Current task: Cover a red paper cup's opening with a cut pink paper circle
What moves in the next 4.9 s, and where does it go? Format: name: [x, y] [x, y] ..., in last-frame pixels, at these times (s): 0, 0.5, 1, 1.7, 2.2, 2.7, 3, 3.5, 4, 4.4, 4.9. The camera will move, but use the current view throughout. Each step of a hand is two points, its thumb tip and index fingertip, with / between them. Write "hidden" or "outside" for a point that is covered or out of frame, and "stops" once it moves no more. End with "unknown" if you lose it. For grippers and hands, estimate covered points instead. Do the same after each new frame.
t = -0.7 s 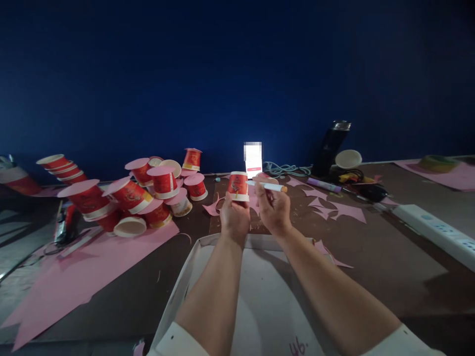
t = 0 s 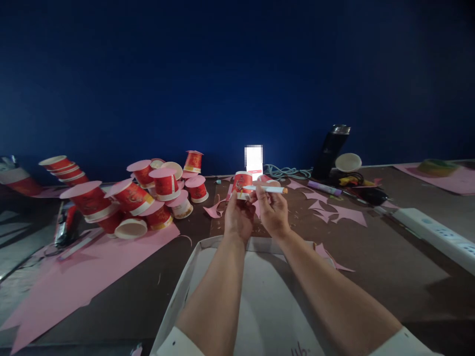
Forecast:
left hand: [236, 191]/[245, 190] [241, 193]/[246, 192] [242, 193]/[247, 191] [241, 193]/[245, 191] [239, 194]/[241, 194] [237, 195]/[240, 194] [237, 195]/[240, 194] [235, 195]/[237, 194] stops

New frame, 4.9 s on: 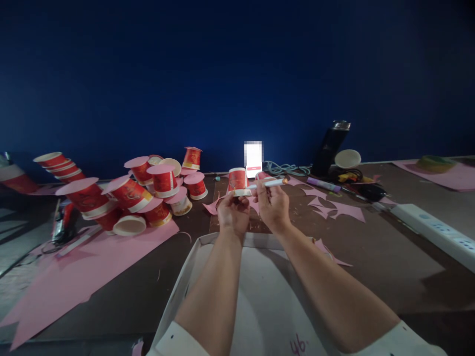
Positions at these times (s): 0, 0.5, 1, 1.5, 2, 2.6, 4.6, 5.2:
right hand: [258, 184]/[254, 186] [258, 184]/[254, 187] [257, 185]/[254, 187] [256, 184]/[254, 190] [269, 178]/[263, 179] [257, 182]/[257, 185] [261, 186]/[255, 180] [257, 188]/[253, 183]

